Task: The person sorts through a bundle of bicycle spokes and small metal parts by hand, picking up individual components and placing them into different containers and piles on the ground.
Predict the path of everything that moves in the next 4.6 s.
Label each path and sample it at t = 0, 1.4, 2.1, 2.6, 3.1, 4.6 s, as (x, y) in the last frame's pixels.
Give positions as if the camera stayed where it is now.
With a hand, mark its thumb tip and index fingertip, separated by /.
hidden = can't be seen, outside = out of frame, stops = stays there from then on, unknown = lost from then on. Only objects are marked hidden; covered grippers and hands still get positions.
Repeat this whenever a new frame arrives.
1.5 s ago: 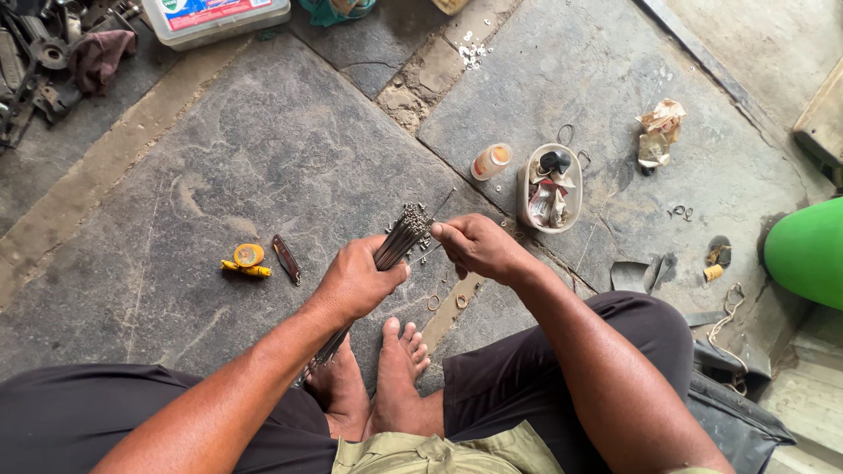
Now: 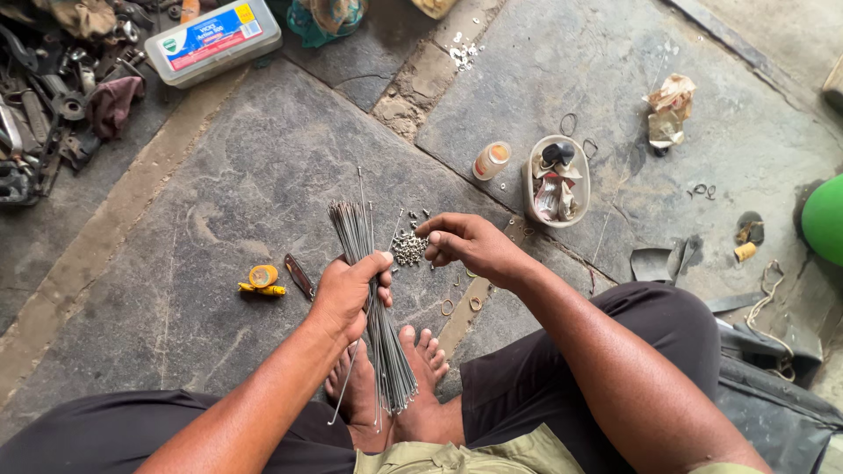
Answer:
bundle of bicycle spokes: (373, 303) (377, 298) (378, 305) (347, 301) (355, 303) (376, 292)
left hand: (388, 256)/(387, 267) (397, 270)/(386, 265) (403, 264)/(397, 266) (382, 261)/(376, 263) (388, 273)/(382, 278) (412, 266)/(403, 273)
right hand: (432, 234)/(419, 233) (419, 229)/(416, 222) (421, 228)/(419, 231) (439, 235)/(436, 234) (437, 255)/(435, 252) (449, 230)/(442, 229)

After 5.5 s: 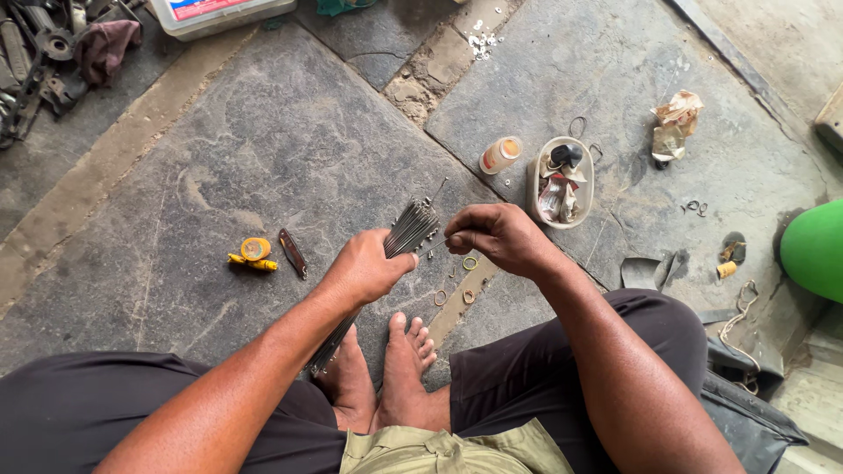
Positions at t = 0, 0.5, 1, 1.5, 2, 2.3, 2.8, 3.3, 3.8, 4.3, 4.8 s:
bundle of bicycle spokes: (374, 276) (375, 277) (375, 276) (373, 277) (374, 280) (370, 278) (364, 284) stops
right hand: (455, 238)/(449, 235) (443, 226)/(471, 257) (443, 226)/(436, 225) (450, 233)/(435, 216) (443, 224)/(432, 221) (449, 242)/(431, 227) (446, 231)/(431, 218) (437, 228)/(428, 229) (440, 229)/(427, 219) (434, 227)/(425, 227) (441, 224)/(431, 209)

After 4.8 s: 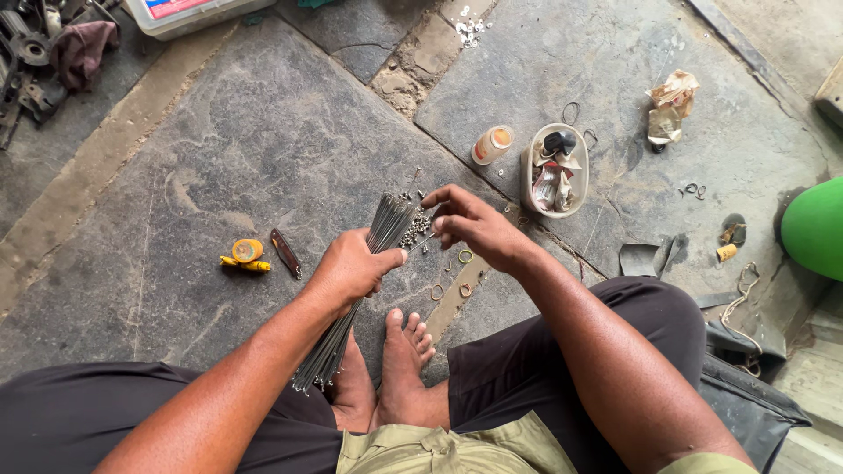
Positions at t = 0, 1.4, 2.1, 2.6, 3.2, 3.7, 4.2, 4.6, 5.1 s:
bundle of bicycle spokes: (357, 284) (358, 282) (362, 291) (364, 267) (338, 258) (344, 260) (364, 265) stops
left hand: (404, 255)/(391, 259) (403, 247)/(385, 251) (411, 258)/(393, 255) (405, 247)/(394, 246) (369, 232)/(359, 237) (373, 238)/(365, 241) (405, 241)/(396, 243) (407, 245)/(398, 247) (405, 248)/(396, 250)
right hand: (436, 221)/(425, 206) (442, 210)/(442, 211) (414, 223)/(415, 211) (427, 215)/(435, 221) (419, 244)/(411, 241) (415, 232)/(415, 229) (447, 214)/(441, 211) (446, 212)/(438, 213) (439, 220)/(433, 222)

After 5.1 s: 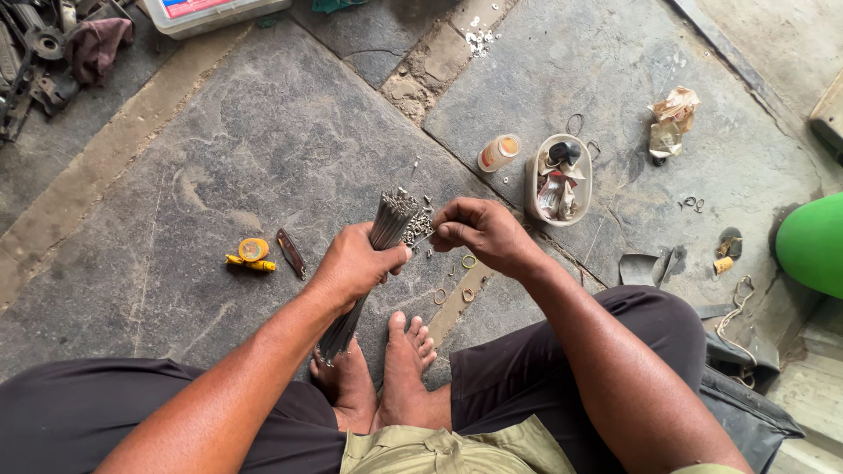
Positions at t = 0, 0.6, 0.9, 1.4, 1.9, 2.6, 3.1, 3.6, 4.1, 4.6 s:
bundle of bicycle spokes: (367, 271) (369, 272) (368, 271) (369, 274) (366, 274) (368, 275) (365, 274) (366, 275) (336, 273) (340, 237)
left hand: (407, 253)/(398, 254) (410, 259)/(401, 259) (410, 260)/(400, 259) (409, 260)/(401, 260) (406, 260)/(397, 260) (406, 261)/(397, 260) (405, 259)/(397, 259) (406, 259)/(398, 259) (356, 232)/(340, 231) (317, 214)/(290, 195)
right hand: (442, 226)/(436, 227) (436, 218)/(456, 251) (445, 220)/(440, 224) (435, 228)/(424, 219) (437, 224)/(427, 220) (432, 227)/(423, 218) (432, 219)/(422, 225) (426, 223)/(417, 225) (438, 219)/(442, 212) (441, 253)/(445, 237)

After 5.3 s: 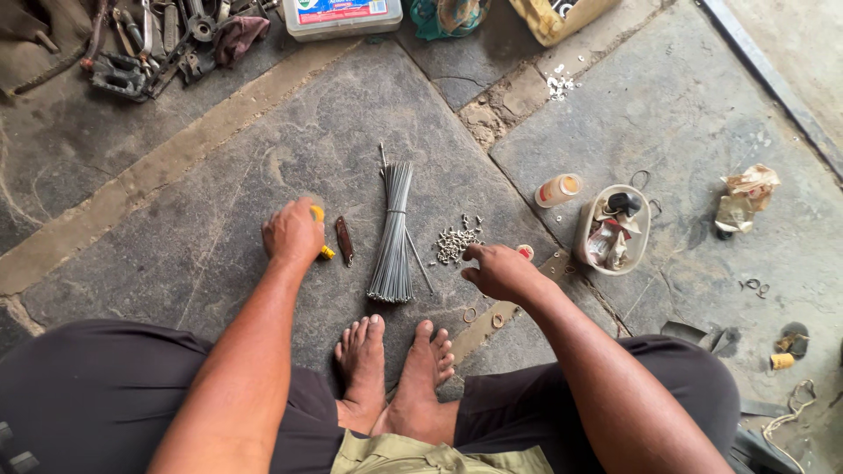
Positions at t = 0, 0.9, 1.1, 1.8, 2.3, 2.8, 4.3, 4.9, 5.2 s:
bunch of small metal spoke nipples: (456, 242) (456, 242) (456, 242) (475, 239) (483, 244) (483, 233) (483, 231) (513, 242) (520, 232)
yellow thread spool: (314, 215) (508, 244) (498, 259) (346, 225) (348, 217) (349, 210) stops
left hand: (322, 227)/(310, 207) (401, 275)/(402, 247) (436, 274)/(441, 264) (362, 229)/(351, 216) (367, 228)/(351, 203) (462, 264)/(451, 251) (479, 238)/(477, 223) (513, 229)/(517, 223) (514, 193)/(513, 191)
right hand: (463, 274)/(467, 259) (493, 244)/(503, 220) (484, 257)/(496, 235) (442, 268)/(434, 254) (496, 240)/(493, 238) (480, 272)/(506, 250) (487, 242)/(486, 222) (517, 202)/(508, 211) (524, 200)/(520, 214)

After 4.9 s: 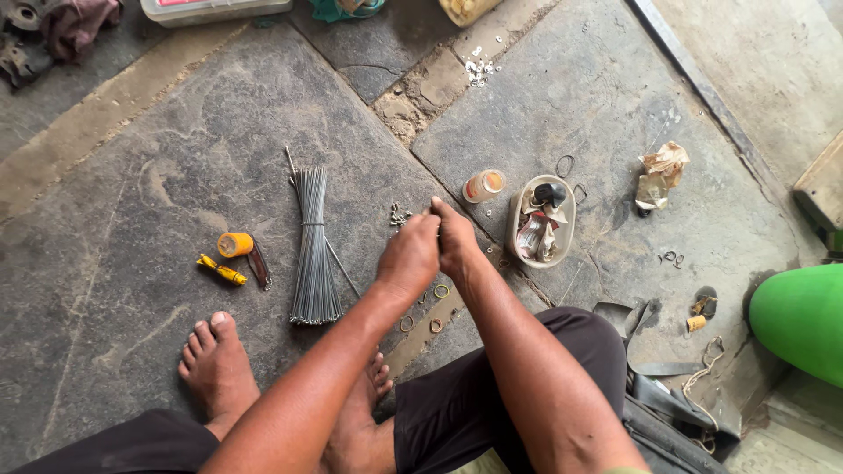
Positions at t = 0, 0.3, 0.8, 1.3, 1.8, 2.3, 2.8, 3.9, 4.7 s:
bunch of small metal spoke nipples: (436, 241) (442, 229) (483, 241) (499, 208) (475, 221) (400, 214) (400, 214) (401, 233) (400, 247)
small translucent plastic bottle: (482, 186) (482, 186) (465, 175) (465, 224) (457, 231) (450, 231) (442, 233) (378, 173) (382, 170)
left hand: (431, 231)/(434, 224) (425, 195)/(425, 192) (475, 195)/(472, 156) (476, 240)/(469, 207) (468, 246)/(463, 216) (461, 240)/(455, 220) (454, 238)/(450, 216) (386, 187)/(362, 146) (386, 250)/(389, 238)
right hand: (435, 197)/(427, 208) (440, 196)/(438, 212) (487, 207)/(484, 221) (525, 173)/(511, 189) (509, 185)/(491, 207) (506, 188)/(472, 194) (509, 185)/(464, 183) (420, 232)/(413, 213) (405, 264)/(399, 224)

